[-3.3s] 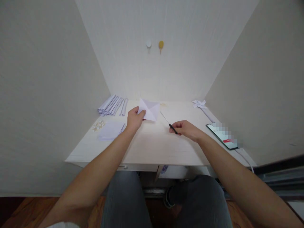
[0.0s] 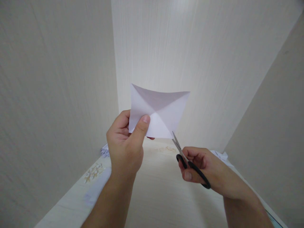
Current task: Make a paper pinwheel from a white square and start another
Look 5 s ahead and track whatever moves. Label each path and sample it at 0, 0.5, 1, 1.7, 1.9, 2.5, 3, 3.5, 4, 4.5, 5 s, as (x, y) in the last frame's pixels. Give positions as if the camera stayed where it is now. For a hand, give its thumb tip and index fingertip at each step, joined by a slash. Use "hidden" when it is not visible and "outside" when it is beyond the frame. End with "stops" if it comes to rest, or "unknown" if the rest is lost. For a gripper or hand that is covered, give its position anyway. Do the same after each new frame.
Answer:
creased white paper square: hidden hidden hidden (158, 114) (158, 114) (157, 114) (163, 118) (164, 118) (163, 118) (167, 120) (166, 120)
right hand: (180, 178)/(184, 170) (178, 177)/(184, 170) (177, 176)/(184, 170) (179, 179)/(187, 169) (179, 177)/(189, 169) (177, 173)/(191, 170) (176, 173)/(189, 167) (176, 175)/(190, 168) (176, 174)/(190, 168) (175, 172)/(188, 167) (175, 169)/(187, 167)

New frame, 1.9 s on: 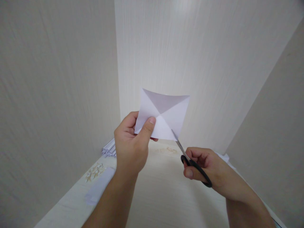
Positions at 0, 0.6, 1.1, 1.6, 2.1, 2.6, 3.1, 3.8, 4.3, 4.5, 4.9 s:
creased white paper square: (161, 115) (160, 115) (166, 119) (166, 119) (166, 119) (169, 121) (169, 121) (168, 121) (168, 122) (169, 121) (150, 140)
black-handled scissors: (187, 158) (188, 158) (187, 156) (187, 156) (187, 155) (187, 155) (187, 155) (188, 156) (189, 156) (188, 157) (183, 186)
left hand: (157, 117)/(153, 119) (157, 117)/(153, 120) (164, 121)/(159, 124) (163, 121)/(159, 124) (163, 121)/(159, 123) (166, 123)/(163, 125) (166, 123)/(163, 125) (166, 123)/(162, 124) (166, 123)/(162, 125) (166, 122)/(162, 125) (148, 141)/(146, 140)
right hand: (181, 177)/(191, 170) (179, 173)/(193, 171) (178, 173)/(191, 168) (178, 175)/(191, 169) (178, 174)/(191, 169) (177, 172)/(189, 168) (177, 170)/(189, 168) (177, 168)/(191, 169) (178, 168)/(192, 169) (178, 171)/(190, 170) (175, 204)/(185, 196)

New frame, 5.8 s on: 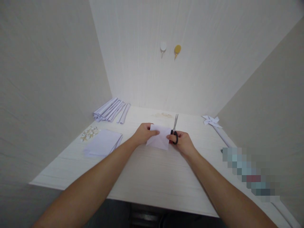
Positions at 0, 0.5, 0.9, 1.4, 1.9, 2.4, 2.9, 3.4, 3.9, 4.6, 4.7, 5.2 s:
creased white paper square: (159, 137) (164, 132) (163, 131) (164, 130) (165, 130) (154, 117) (153, 115) (155, 118) stops
black-handled scissors: (174, 131) (179, 129) (179, 129) (179, 129) (180, 129) (172, 132) (167, 139) stops
left hand: (160, 133)/(159, 132) (159, 134)/(159, 136) (159, 132)/(158, 136) (159, 133)/(159, 137) (160, 132)/(158, 136) (152, 120)/(150, 124) (149, 119)/(149, 123) (151, 121)/(150, 125) stops
right hand: (167, 136)/(168, 139) (170, 133)/(172, 134) (170, 133)/(172, 135) (171, 132)/(173, 134) (172, 132)/(174, 135) (165, 135)/(168, 138) (161, 145)/(168, 148) (160, 145)/(169, 149) stops

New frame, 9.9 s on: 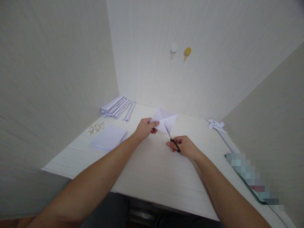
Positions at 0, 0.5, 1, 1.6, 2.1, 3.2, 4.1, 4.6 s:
creased white paper square: (163, 120) (159, 117) (166, 136) (169, 129) (168, 127) (159, 117) stops
black-handled scissors: (171, 139) (173, 137) (181, 130) (184, 129) (182, 130) (173, 141) stops
left hand: (161, 122)/(157, 126) (155, 122)/(154, 124) (159, 135)/(159, 136) (166, 135)/(165, 137) (163, 130)/(162, 133) (159, 123)/(156, 125) stops
right hand: (165, 144)/(174, 150) (167, 141)/(174, 146) (173, 135)/(175, 136) (174, 132)/(177, 133) (172, 133)/(175, 136) (166, 146)/(176, 149) (165, 148)/(176, 152) (165, 148)/(175, 153)

